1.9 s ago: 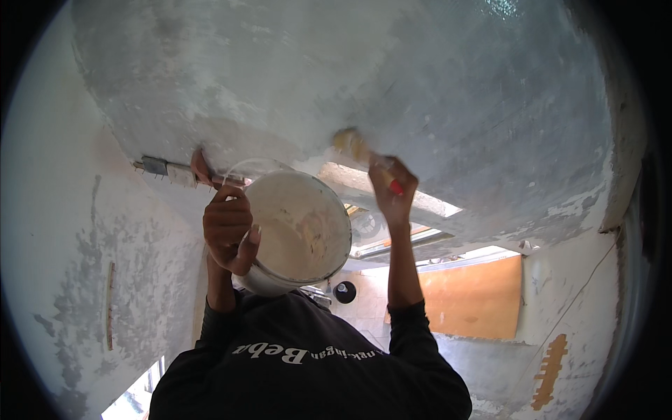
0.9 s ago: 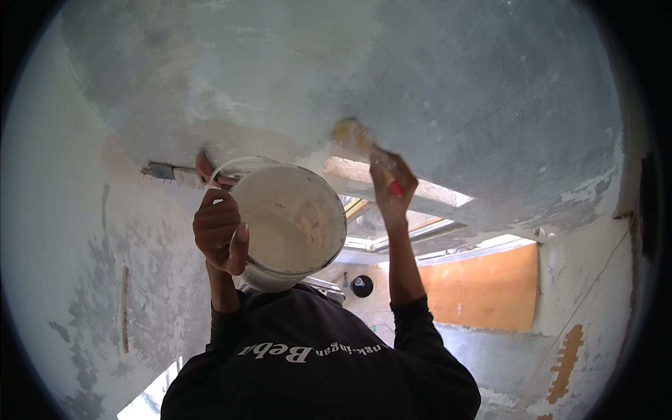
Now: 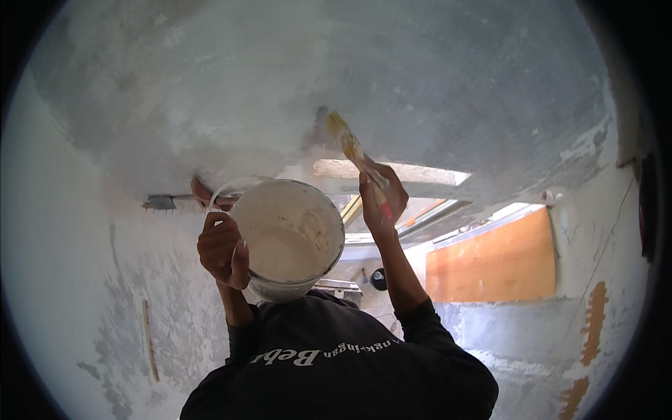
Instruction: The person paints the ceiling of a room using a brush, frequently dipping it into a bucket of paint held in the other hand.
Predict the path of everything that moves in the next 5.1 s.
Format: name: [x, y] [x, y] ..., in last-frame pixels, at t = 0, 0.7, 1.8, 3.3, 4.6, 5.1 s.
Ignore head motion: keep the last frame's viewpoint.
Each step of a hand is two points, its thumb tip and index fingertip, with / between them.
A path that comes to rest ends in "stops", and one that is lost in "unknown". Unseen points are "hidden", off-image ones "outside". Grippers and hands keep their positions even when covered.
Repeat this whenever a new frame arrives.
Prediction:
white paint bucket: [286, 237] [290, 245] [338, 257] [355, 259] [330, 232] [321, 232]
paintbrush with red-tipped wooden handle: [357, 160] [365, 201] [319, 249] [343, 235] [309, 236] [327, 250]
left hand: [244, 241]/[240, 251] [252, 242]/[245, 252] [309, 264]/[299, 260] [324, 277]/[306, 274] [293, 249]/[280, 250] [281, 250]/[263, 242]
right hand: [361, 177]/[364, 165] [372, 206]/[371, 196] [321, 255]/[322, 252] [341, 233]/[344, 232] [307, 247]/[302, 240] [329, 263]/[320, 256]

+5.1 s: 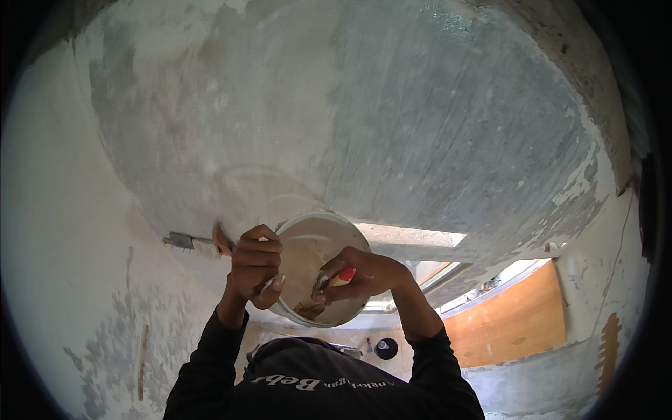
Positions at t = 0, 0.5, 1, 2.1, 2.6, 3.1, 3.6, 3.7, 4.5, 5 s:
white paint bucket: [318, 269] [315, 290] [295, 278] [301, 241] [302, 249] [297, 256] [307, 258] [304, 259] [300, 240] [303, 239]
paintbrush with red-tipped wooden handle: [323, 289] [324, 305] [342, 245] [368, 11] outside [358, 79] [363, 45] [355, 73] [353, 105] [369, 47]
left hand: [285, 277]/[271, 274] [284, 290]/[272, 293] [258, 279]/[249, 282] [255, 234]/[245, 240] [261, 241]/[251, 246] [255, 248]/[248, 253] [265, 250]/[256, 254] [263, 252]/[252, 257] [260, 244]/[250, 248] [263, 239]/[247, 259]
right hand: [324, 299]/[318, 294] [318, 307]/[317, 312] [359, 232]/[357, 232] [361, 18]/[374, 10] outside [358, 92]/[367, 85] [368, 59]/[369, 49] [362, 92]/[360, 80] [355, 122]/[355, 113] [364, 58]/[363, 43]

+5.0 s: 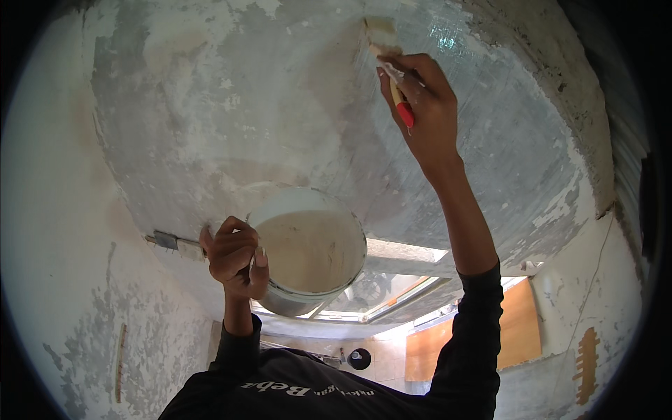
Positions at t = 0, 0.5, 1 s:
white paint bucket: [308, 249] [289, 251] [287, 251]
paintbrush with red-tipped wooden handle: [391, 71] [376, 119] [366, 154]
left hand: [269, 247]/[249, 266] [227, 264]/[238, 270] [222, 263]/[242, 267]
right hand: [384, 81]/[386, 67] [375, 131]/[376, 124] [365, 168]/[364, 156]

